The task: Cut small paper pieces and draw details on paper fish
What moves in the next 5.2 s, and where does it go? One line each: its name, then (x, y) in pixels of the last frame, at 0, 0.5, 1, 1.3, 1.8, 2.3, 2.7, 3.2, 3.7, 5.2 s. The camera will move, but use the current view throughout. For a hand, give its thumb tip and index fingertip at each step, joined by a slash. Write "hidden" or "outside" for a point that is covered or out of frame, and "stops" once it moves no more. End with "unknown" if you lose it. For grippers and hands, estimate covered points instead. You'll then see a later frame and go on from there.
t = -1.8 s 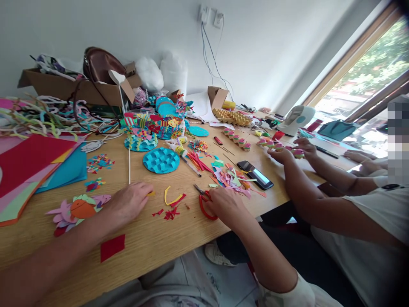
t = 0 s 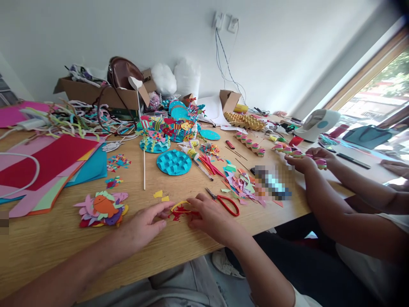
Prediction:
bunch of red and yellow paper scraps: (180, 210) (177, 211) (175, 209) (172, 210) (188, 196) (177, 214) (177, 214) (176, 216) (182, 211) (212, 168)
left hand: (165, 221)/(176, 203) (165, 214)/(175, 200) (162, 203)/(169, 196) (161, 199)/(167, 195) (154, 194)/(159, 195) (155, 198)/(160, 202) (154, 199)/(159, 203) stops
right hand: (193, 223)/(185, 207) (176, 225)/(178, 208) (176, 211)/(173, 210) (176, 211)/(173, 214) (185, 199)/(188, 203) (181, 218)/(179, 222) (178, 220)/(177, 216) (179, 216)/(178, 220) (186, 210)/(183, 215) (212, 172)/(211, 175)

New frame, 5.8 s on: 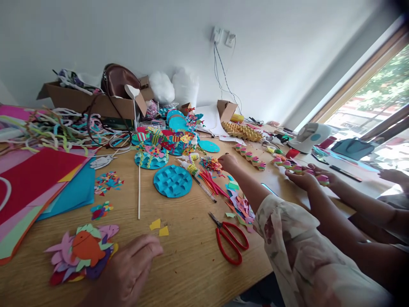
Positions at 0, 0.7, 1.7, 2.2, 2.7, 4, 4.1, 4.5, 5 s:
red-handled scissors: (227, 237) (227, 237) (221, 229) (186, 225) (173, 225) (203, 256) (203, 258) (202, 299) (203, 297)
small yellow paper piece: (164, 231) (164, 231) (164, 231) (164, 231) hidden (180, 247) (180, 248) (176, 240) (184, 245)
left hand: (145, 256)/(165, 255) (147, 231)/(153, 229) (163, 230)/(170, 233) (161, 228)/(167, 232) (161, 250)/(163, 251) (181, 254)/(180, 265) (182, 253)/(179, 266) (181, 247)/(182, 256) (191, 252)/(195, 259)
right hand: (216, 161)/(218, 157) (218, 203)/(219, 209) (222, 239)/(220, 232) (183, 229)/(181, 228) (173, 223)/(172, 224) (186, 248)/(193, 253) (187, 250)/(194, 255) (186, 282)/(200, 291) (186, 281)/(199, 290)

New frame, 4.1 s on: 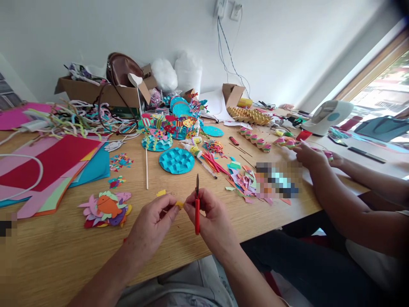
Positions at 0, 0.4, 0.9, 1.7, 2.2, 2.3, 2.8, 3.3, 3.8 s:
red-handled scissors: (197, 208) (196, 236) (197, 235) (201, 238) (202, 240) stops
small yellow paper piece: (180, 204) (176, 196) (183, 201) (186, 205) (185, 205) (185, 206) (185, 207) stops
left hand: (181, 207)/(179, 216) (179, 200)/(180, 207) (187, 204)/(191, 210) (187, 207)/(189, 214) (187, 207)/(185, 212) (187, 207)/(184, 212) (186, 208)/(183, 211) (187, 209)/(185, 212) (190, 213)/(187, 213)
right hand: (185, 204)/(191, 208) (184, 227)/(196, 234) (184, 226)/(195, 234) (186, 230)/(203, 241) (186, 230)/(206, 243) (187, 231)/(206, 243) (187, 231)/(207, 245) (187, 233)/(200, 244) (187, 233)/(203, 243)

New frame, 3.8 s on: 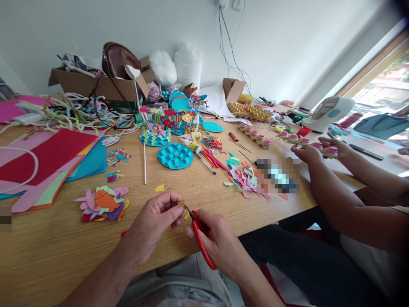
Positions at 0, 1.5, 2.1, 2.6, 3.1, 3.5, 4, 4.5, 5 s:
left hand: (188, 207)/(185, 207) (184, 208)/(183, 216) (184, 211)/(182, 216) (182, 208)/(181, 212) (185, 211)/(183, 215) (186, 212)/(184, 216) (184, 209)/(181, 213) (184, 211)/(182, 217) (185, 214)/(184, 220)
right hand: (184, 227)/(200, 236) (185, 229)/(203, 238) (187, 230)/(206, 240) (189, 231)/(209, 242) (187, 235)/(204, 242) stops

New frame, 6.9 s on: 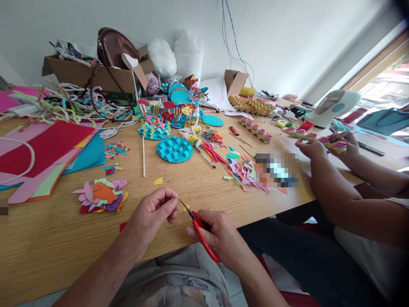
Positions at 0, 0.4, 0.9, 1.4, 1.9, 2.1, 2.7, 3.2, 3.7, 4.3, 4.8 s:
red-handled scissors: (201, 233) (200, 232) (201, 233) (201, 233) (201, 234) (200, 234) (201, 236) (202, 236) (202, 237) (204, 220) (209, 216)
left hand: (180, 200)/(178, 205) (182, 203)/(180, 210) (182, 204)/(180, 212) (180, 202)/(178, 209) (181, 203)/(179, 207) (181, 204)/(179, 208) (182, 207)/(182, 214) (182, 208)/(181, 215) (180, 206)/(179, 211) (159, 190)/(156, 193) (110, 167)/(106, 170)
right hand: (185, 227)/(206, 235) (182, 227)/(201, 236) (182, 229)/(203, 236) (184, 229)/(206, 236) (185, 228)/(205, 236) (183, 228)/(203, 237) (183, 230)/(203, 237) (184, 231)/(205, 238) (185, 232)/(205, 240) (193, 212)/(204, 220) (199, 206)/(208, 215)

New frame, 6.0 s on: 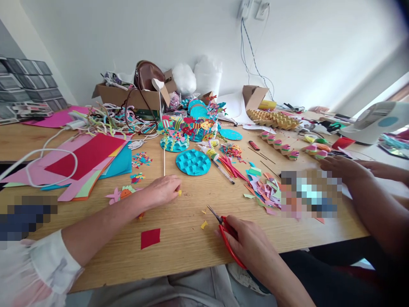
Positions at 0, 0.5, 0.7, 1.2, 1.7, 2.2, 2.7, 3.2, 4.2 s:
red-handled scissors: (226, 236) (227, 235) (229, 224) (215, 209) (215, 213) (220, 249) (220, 247) (226, 244) (222, 213)
small yellow paper piece: (180, 193) (179, 192) (182, 194) (190, 199) (202, 206) (203, 202) (209, 209) (210, 210) (204, 212)
left hand: (175, 191)/(177, 194) (175, 191)/(176, 194) (178, 189)/(179, 194) (196, 204)/(197, 214) (203, 210)/(200, 215) (202, 205)/(200, 213) (208, 212)/(205, 218) stops
right hand: (221, 227)/(227, 239) (218, 226)/(229, 238) (213, 220)/(222, 226) (199, 204)/(205, 208) (205, 207)/(207, 208) (206, 236)/(222, 250) (207, 234)/(223, 249) (213, 232)/(231, 251) (206, 209)/(212, 210)

